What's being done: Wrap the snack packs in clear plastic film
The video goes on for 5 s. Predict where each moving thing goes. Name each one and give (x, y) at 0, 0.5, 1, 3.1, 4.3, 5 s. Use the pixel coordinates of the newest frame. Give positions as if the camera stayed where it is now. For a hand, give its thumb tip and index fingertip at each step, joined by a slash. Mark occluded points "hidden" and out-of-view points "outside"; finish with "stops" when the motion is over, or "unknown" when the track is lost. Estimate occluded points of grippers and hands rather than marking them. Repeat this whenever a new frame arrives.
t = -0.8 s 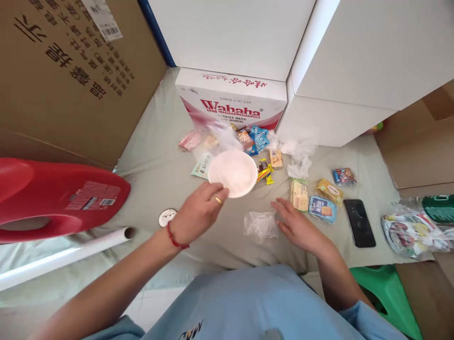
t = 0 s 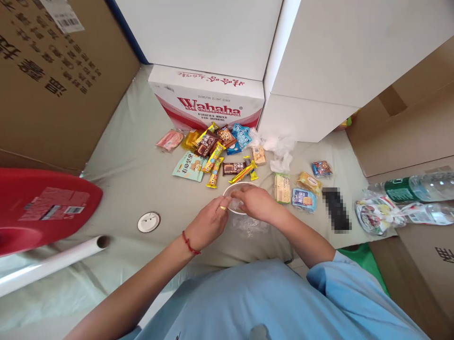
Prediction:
white paper cup: (236, 198) (240, 192) (235, 199) (340, 139) (340, 144) (340, 144)
crumpled wad of plastic film: (266, 153) (271, 145) stops
clear plastic film sheet: hidden (306, 149) (299, 152) stops
left hand: (227, 210)/(236, 202) (228, 210)/(235, 209) (222, 218)/(229, 216) (241, 229)/(240, 219) (209, 231)/(207, 216) (221, 251)/(229, 247)
right hand: (237, 204)/(230, 200) (272, 148)/(273, 136) (299, 148)/(304, 146) (337, 138)/(346, 130) (276, 211)/(277, 211) (285, 216)/(282, 217)

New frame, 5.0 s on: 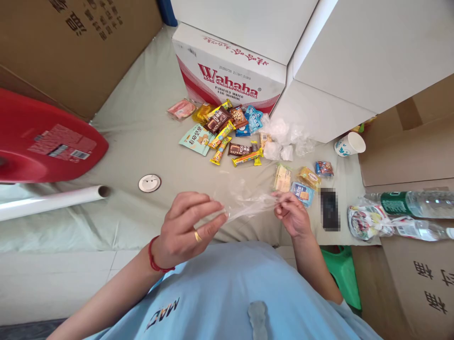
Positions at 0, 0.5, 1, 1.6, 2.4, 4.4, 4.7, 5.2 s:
clear plastic film sheet: (250, 203) (222, 198) (224, 201) (225, 203) (238, 204) (232, 205) (238, 206) (236, 207)
left hand: (217, 219)/(226, 217) (213, 229)/(224, 229) (171, 209)/(174, 209) (208, 209)/(195, 191) (219, 202)/(212, 200) (194, 172)/(184, 167) (221, 203)/(224, 190) (217, 213)/(211, 190)
right hand: (282, 203)/(279, 204) (225, 204)/(225, 188) (263, 197)/(264, 201) (240, 198)/(241, 192) (263, 187)/(266, 191) (257, 192)/(256, 191) (259, 200)/(258, 199) (262, 177)/(259, 179)

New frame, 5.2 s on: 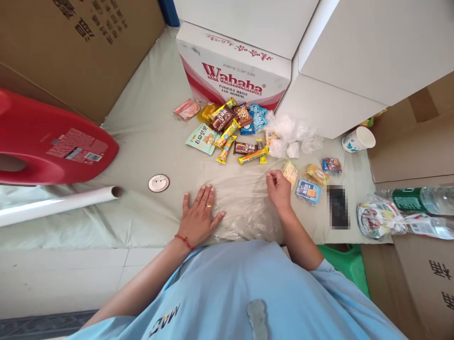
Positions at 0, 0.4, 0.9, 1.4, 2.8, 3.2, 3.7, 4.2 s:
clear plastic film sheet: (243, 205) (231, 202) (217, 206) stops
bunch of yellow snack bars: (228, 142) (228, 142) (228, 142) (224, 147) (230, 193) (230, 197) (226, 203) (220, 200)
left hand: (224, 212)/(218, 188) (209, 194)/(213, 183) (225, 202)/(228, 185) (226, 201)/(228, 185) (223, 201)/(219, 182) (217, 204)/(212, 183) (215, 206)/(211, 184) (208, 202)/(209, 184)
right hand: (268, 174)/(265, 176) (266, 165)/(261, 163) (238, 136)/(232, 133) (227, 137)/(223, 137) (229, 191)/(235, 189) (233, 189)/(233, 183) (230, 215)/(228, 203) (231, 198)/(223, 193)

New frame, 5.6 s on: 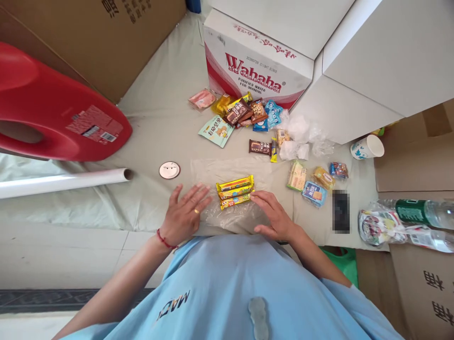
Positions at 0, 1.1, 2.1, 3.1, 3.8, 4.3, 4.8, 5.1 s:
clear plastic film sheet: (234, 193) (224, 183) (224, 191) (229, 196) (242, 197) (231, 195) (226, 193) (225, 191)
left hand: (198, 209)/(214, 196) (194, 199)/(198, 194) (202, 186)/(191, 170) (196, 194)/(197, 190) (229, 211)/(237, 197) (232, 211)/(239, 199) (205, 197)/(207, 193) (219, 193)/(215, 189)
right hand: (251, 231)/(249, 197) (242, 168)/(241, 156) (236, 202)/(220, 199) (239, 207)/(221, 200) (263, 186)/(265, 180) (240, 191)/(241, 192) (231, 195)/(227, 193) (220, 211)/(220, 192)

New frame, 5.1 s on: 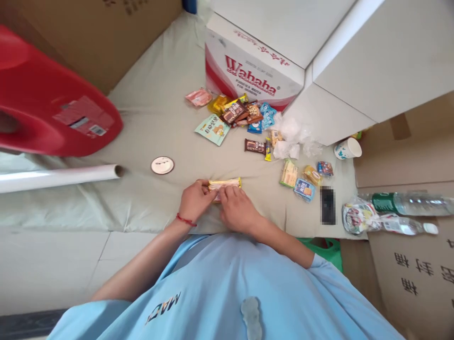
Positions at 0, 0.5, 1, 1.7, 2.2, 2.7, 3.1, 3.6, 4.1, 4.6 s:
clear plastic film sheet: (224, 188) (250, 184) (298, 208) (296, 200) (300, 195) stops
clear plastic film sheet: (312, 148) (312, 148) (312, 148) (312, 148) (312, 148) (321, 152) (278, 189) (249, 188) (238, 192) (223, 176)
bunch of yellow snack bars: (224, 188) (250, 183) (298, 208) (296, 199) (300, 195) stops
green and yellow cracker pack: (289, 173) (289, 173) (289, 173) (302, 170) stops
blue biscuit pack: (305, 189) (305, 189) (305, 189) (305, 189) (312, 178) (313, 184) stops
left hand: (217, 191)/(212, 187) (225, 192)/(217, 186) (274, 183)/(276, 176) (294, 179)/(300, 173) (260, 188)/(262, 188) (226, 201)/(228, 199) (274, 202)/(272, 188) (225, 167)/(219, 172) (212, 172)/(210, 176) (193, 163)/(193, 166)
right hand: (219, 208)/(218, 190) (254, 190)/(253, 186) (304, 204)/(299, 207) (290, 209)/(294, 198) (310, 184)/(306, 180) (328, 149)/(324, 153) (287, 176)/(285, 185) (272, 184)/(270, 187) (260, 186)/(259, 175) (253, 176)/(246, 176)

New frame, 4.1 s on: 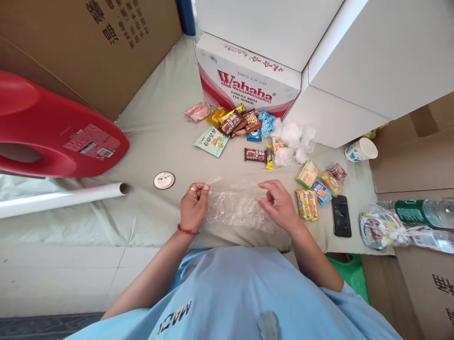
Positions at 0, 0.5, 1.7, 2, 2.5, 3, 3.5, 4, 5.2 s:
clear plastic film sheet: (236, 205) (220, 189) (241, 206) stops
dark brown snack pack: (231, 124) (231, 124) (231, 124) (231, 124) (235, 123) (255, 153) (253, 145) hidden (241, 196)
dark brown snack pack: (255, 155) (255, 155) (255, 155) (255, 155) (255, 155) (252, 156) (252, 147) hidden (240, 198)
left hand: (209, 186)/(207, 189) (190, 177)/(191, 180) (219, 198)/(218, 181) stops
right hand: (258, 198)/(257, 186) (249, 188)/(243, 189) (254, 235)/(248, 221) (263, 180)/(258, 181) (236, 125)/(235, 120) (254, 164)/(255, 147) (255, 153)/(254, 141) unknown

